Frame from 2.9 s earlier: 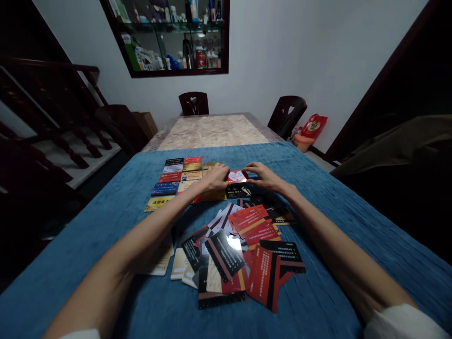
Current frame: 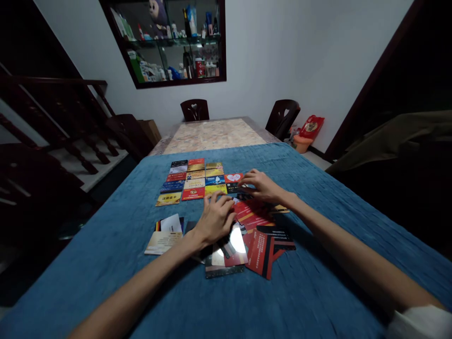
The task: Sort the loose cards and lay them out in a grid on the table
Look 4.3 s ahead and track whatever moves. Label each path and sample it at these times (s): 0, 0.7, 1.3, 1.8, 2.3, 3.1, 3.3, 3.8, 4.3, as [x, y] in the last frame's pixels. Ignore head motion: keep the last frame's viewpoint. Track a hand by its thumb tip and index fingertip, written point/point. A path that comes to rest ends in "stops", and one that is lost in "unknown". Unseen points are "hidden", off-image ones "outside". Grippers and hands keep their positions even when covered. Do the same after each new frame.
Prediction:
bright red card with gold stripe: [245, 211] [246, 212] [244, 209] [243, 207] [242, 204] [241, 204] [241, 203] stops
left hand: [234, 213]/[237, 206] [244, 225]/[240, 216] [242, 219]/[238, 218] [232, 206]/[237, 208] [229, 209]/[237, 202] [223, 208]/[235, 199] [223, 208]/[235, 197] [224, 206]/[237, 196] [224, 207]/[229, 194]
right hand: [243, 189]/[237, 188] [257, 216]/[249, 212] [256, 214]/[248, 213] [256, 204]/[246, 203] [254, 205]/[244, 198] [251, 207]/[243, 197] [250, 208]/[243, 195] [251, 206]/[242, 195] [248, 204]/[239, 192]

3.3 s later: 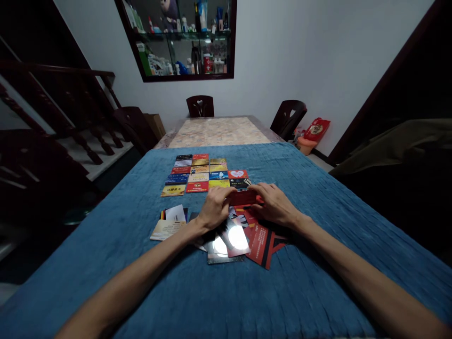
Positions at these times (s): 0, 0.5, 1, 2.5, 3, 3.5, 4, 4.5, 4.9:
bright red card with gold stripe: [243, 198] [242, 197] [240, 195] [200, 155] stops
left hand: [226, 201]/[238, 192] [227, 199]/[240, 191] [227, 201]/[233, 188] [194, 159]/[197, 155] [193, 159]/[195, 157] [193, 161]/[197, 159] [193, 161]/[199, 158] [192, 160]/[201, 157] [195, 158]/[200, 156]
right hand: [252, 203]/[246, 190] [253, 201]/[246, 190] [251, 199]/[243, 186] [209, 158]/[205, 154] [206, 157]/[204, 155] [206, 159]/[205, 158] [208, 158]/[207, 156] [207, 158]/[207, 157] [211, 155]/[209, 152]

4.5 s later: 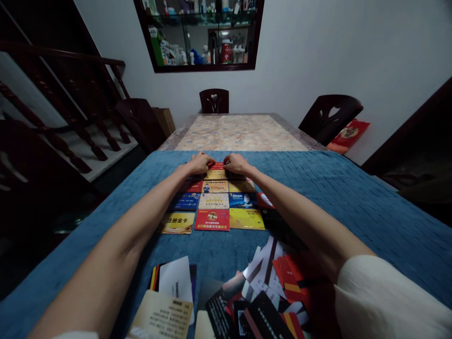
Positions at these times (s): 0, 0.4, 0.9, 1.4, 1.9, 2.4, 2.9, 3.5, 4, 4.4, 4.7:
black card with white text: [267, 318] [267, 318] [267, 318] [267, 318] [267, 318] [264, 302] [266, 299] [268, 282] [265, 266] [262, 262] [262, 263]
left hand: [204, 169]/[216, 164] [209, 167]/[216, 164] [220, 196]/[231, 188] [266, 259]/[280, 250] outside outside outside outside/[269, 325] [246, 309]/[266, 294] [241, 301]/[266, 284] [240, 299]/[258, 286]
right hand: [224, 167]/[223, 165] [230, 165]/[227, 158] [248, 179]/[241, 179] [284, 228]/[277, 228] [291, 326]/[277, 313] outside/[278, 335] outside outside/[282, 326] [301, 304]/[278, 276] [300, 301]/[279, 277] [302, 312]/[281, 290]

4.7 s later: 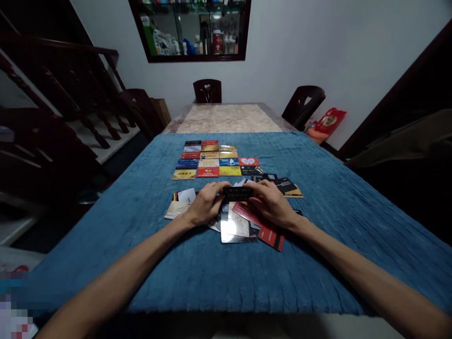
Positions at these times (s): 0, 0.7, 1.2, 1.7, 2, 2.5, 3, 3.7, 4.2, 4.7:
black card with white text: [238, 193] [237, 190] [236, 188] [219, 168] [203, 153] [193, 142] [191, 138] [192, 142] stops
left hand: [222, 195]/[231, 188] [220, 194]/[229, 185] [224, 195]/[230, 177] [211, 176]/[215, 160] [195, 163]/[199, 147] [186, 148]/[190, 140] [184, 145]/[187, 137] [186, 147]/[189, 144] [185, 147]/[189, 145] [185, 143]/[187, 143]
right hand: [251, 197]/[241, 186] [246, 197]/[243, 179] [246, 195]/[243, 177] [231, 174]/[223, 157] [214, 159]/[208, 147] [202, 148]/[199, 138] [198, 144]/[196, 136] [198, 146]/[197, 143] [200, 146]/[199, 145] [201, 143]/[198, 139]

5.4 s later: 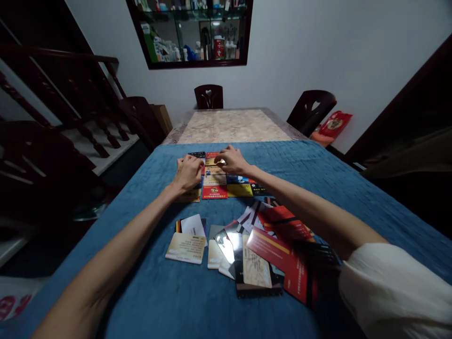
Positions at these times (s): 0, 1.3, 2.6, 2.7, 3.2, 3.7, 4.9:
dark red card with gold stripe: [270, 249] [270, 246] [260, 228] [259, 226] [259, 227] [261, 225] [259, 229]
left hand: [201, 168]/[204, 168] [262, 254]/[272, 244] [249, 235]/[256, 233] [247, 233]/[256, 229] [247, 232]/[254, 231] [249, 234]/[260, 233] [250, 240]/[262, 231]
right hand: [220, 165]/[215, 165] [275, 233]/[267, 232] [275, 240]/[265, 236] [274, 239]/[266, 235] [274, 240]/[271, 240] [277, 237]/[272, 238] [273, 235]/[266, 233]

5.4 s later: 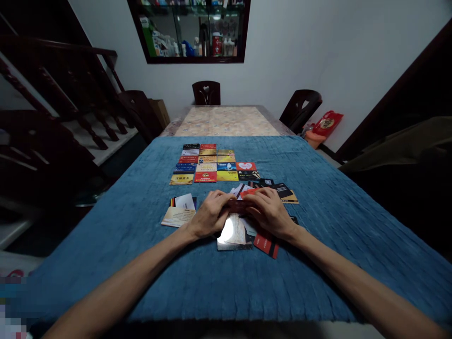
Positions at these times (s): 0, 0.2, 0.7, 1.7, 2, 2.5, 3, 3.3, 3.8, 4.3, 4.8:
dark red card with gold stripe: [239, 204] [239, 202] [238, 199] [232, 191] [216, 179] [191, 156] [186, 157] [188, 157] [188, 160] stops
left hand: [229, 209]/[237, 202] [226, 204]/[234, 197] [222, 200]/[230, 194] [219, 199]/[224, 181] [204, 188]/[209, 170] [178, 164]/[185, 150] [176, 161]/[180, 153] [181, 162]/[184, 155] [181, 164]/[185, 160] stops
right hand: [248, 205]/[241, 200] [248, 206]/[241, 195] [248, 204]/[243, 190] [241, 197]/[236, 180] [226, 185]/[219, 170] [200, 162]/[195, 152] [194, 159]/[193, 156] [197, 161]/[196, 159] stops

